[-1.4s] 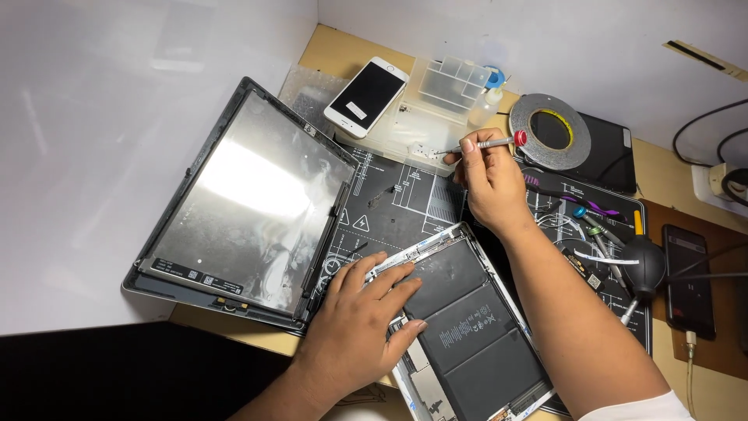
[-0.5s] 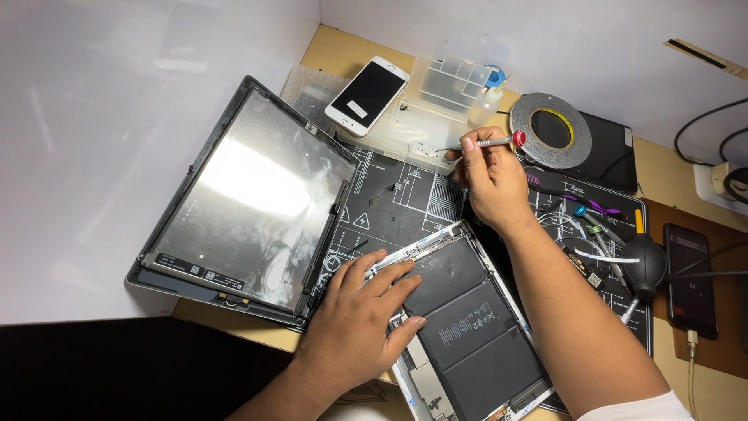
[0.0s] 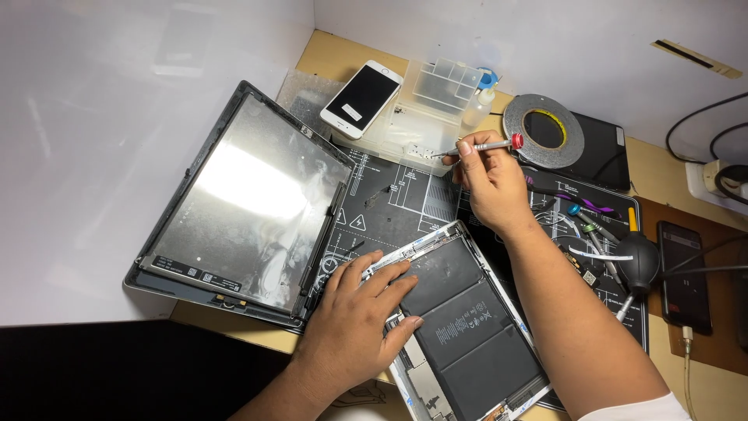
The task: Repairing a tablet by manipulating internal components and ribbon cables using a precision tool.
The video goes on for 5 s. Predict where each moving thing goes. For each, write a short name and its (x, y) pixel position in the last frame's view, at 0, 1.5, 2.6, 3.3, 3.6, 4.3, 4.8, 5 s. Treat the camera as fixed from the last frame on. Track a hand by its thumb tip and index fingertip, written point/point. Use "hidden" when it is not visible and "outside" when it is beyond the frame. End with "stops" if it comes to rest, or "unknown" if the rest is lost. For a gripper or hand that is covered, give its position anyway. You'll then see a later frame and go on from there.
red-capped precision screwdriver: (482, 147) (475, 150) (465, 200) (464, 199) (455, 203) (457, 203) (481, 198) (488, 202)
left hand: (420, 320)/(414, 279) (418, 321)/(412, 280) (397, 248)/(392, 205) (401, 224)/(406, 219) (392, 222)/(394, 212) (402, 233)/(398, 220) (405, 219)/(403, 217) (401, 200)/(403, 202)
right hand: (464, 144)/(462, 152) (460, 148)/(457, 156) (444, 199)/(436, 208) (442, 201)/(435, 209) (432, 203)/(428, 209) (434, 203)/(430, 208) (461, 196)/(454, 202) (471, 202)/(461, 200)

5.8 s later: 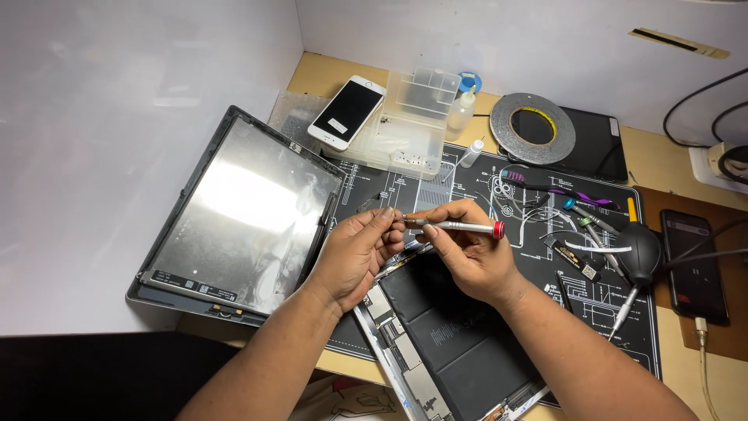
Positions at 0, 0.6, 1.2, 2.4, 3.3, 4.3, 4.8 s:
red-capped precision screwdriver: (456, 226) (454, 227) (453, 234) (463, 223) (510, 243) (502, 241) (502, 241)
black metal tweezers: (565, 292) (565, 292) (565, 292) hidden hidden (469, 263) (456, 265)
left hand: (389, 209)/(401, 217) (390, 208)/(402, 216) (389, 209)/(402, 216) (387, 220)/(400, 209) (434, 221)/(421, 246) (411, 261)/(412, 258) (409, 255)/(414, 252)
right hand: (425, 230)/(428, 218) (421, 227)/(424, 218) (419, 231)/(428, 224) (440, 225)/(447, 217) (517, 260)/(527, 259) (477, 270)/(465, 258) (465, 267)/(454, 260)

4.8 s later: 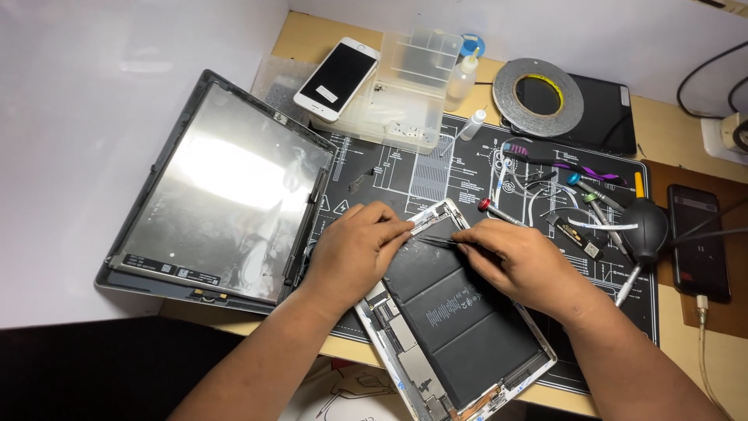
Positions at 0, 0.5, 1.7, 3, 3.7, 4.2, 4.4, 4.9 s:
black metal tweezers: (456, 244) (447, 240) (441, 243) (437, 243) (443, 248) (443, 246) (443, 246) (449, 248)
left hand: (406, 234)/(411, 231) (392, 220)/(401, 219) (389, 219)/(397, 219) (391, 221)/(398, 224) (392, 244)/(397, 240) (398, 247)/(398, 244) (399, 245)/(398, 247) (403, 244)/(401, 250)
right hand: (465, 246)/(454, 239) (456, 245)/(446, 236) (447, 246)/(439, 241) (441, 251)/(436, 241) (449, 251)/(442, 245) (448, 251)/(441, 243) (447, 251)/(438, 241) (452, 247)/(444, 239)

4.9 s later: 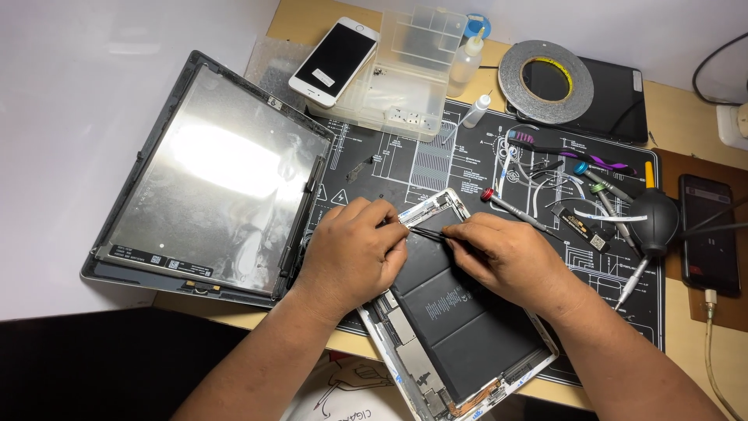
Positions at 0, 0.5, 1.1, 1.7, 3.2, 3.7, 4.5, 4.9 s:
black metal tweezers: (449, 240) (444, 238) (446, 238) (439, 232) (448, 237) (505, 226) (480, 243) (468, 240)
left hand: (401, 236)/(399, 242) (396, 231)/(397, 233) (402, 237)/(402, 240) (394, 233)/(397, 231) (404, 247)/(402, 242) (417, 320)/(419, 287) (385, 355)/(428, 298) (396, 367)/(431, 293)
right hand: (452, 238)/(443, 231) (446, 241)/(438, 231) (449, 241)/(441, 232) (454, 245)/(444, 234) (452, 240)/(446, 234) (517, 231)/(495, 219) (460, 250)/(464, 239) (443, 238)/(451, 242)

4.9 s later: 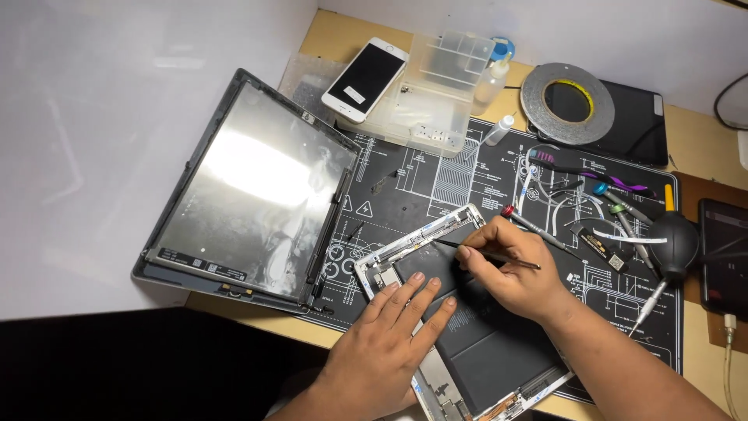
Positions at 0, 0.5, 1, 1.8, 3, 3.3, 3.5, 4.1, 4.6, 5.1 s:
black metal tweezers: (489, 255) (485, 257) (484, 257) (480, 253) (483, 257) (479, 264) (476, 265) (476, 263) (477, 258) (479, 256)
left hand: (412, 375)/(450, 305) (411, 365)/(448, 305) (410, 371)/(450, 306) (450, 349)/(438, 282) (418, 278)/(427, 252) (416, 278)/(424, 254) (415, 278)/(423, 254) (415, 277)/(423, 255) (416, 279)/(422, 256) (408, 285)/(424, 246)
right hand: (464, 252)/(471, 256) (459, 254)/(467, 257) (459, 255)/(465, 257) (457, 255)/(463, 256) (459, 257)/(465, 259) (454, 265)/(461, 262) (453, 265)/(460, 264) (454, 264)/(461, 263) (456, 256)/(461, 260) (457, 254)/(463, 257)

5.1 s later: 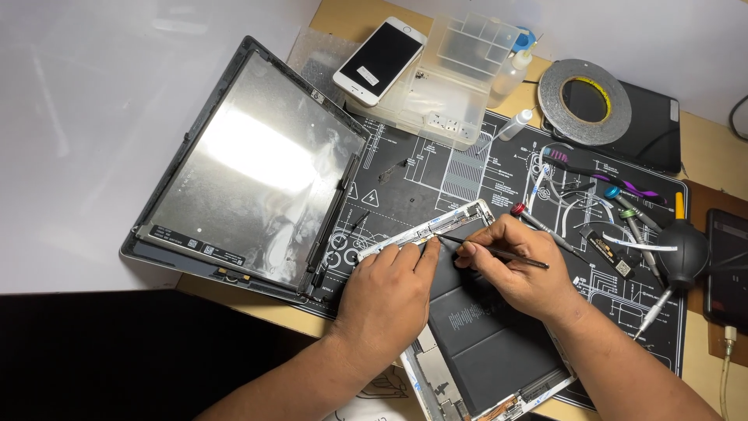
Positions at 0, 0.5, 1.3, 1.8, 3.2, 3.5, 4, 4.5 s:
black metal tweezers: (493, 251) (492, 250) (499, 249) (496, 250) (499, 216) (493, 218) stops
right hand: (470, 248)/(475, 252) (470, 247)/(476, 253) (474, 246)/(480, 250) (472, 249)/(478, 253) (479, 214)/(492, 220) (472, 216)/(483, 222) stops

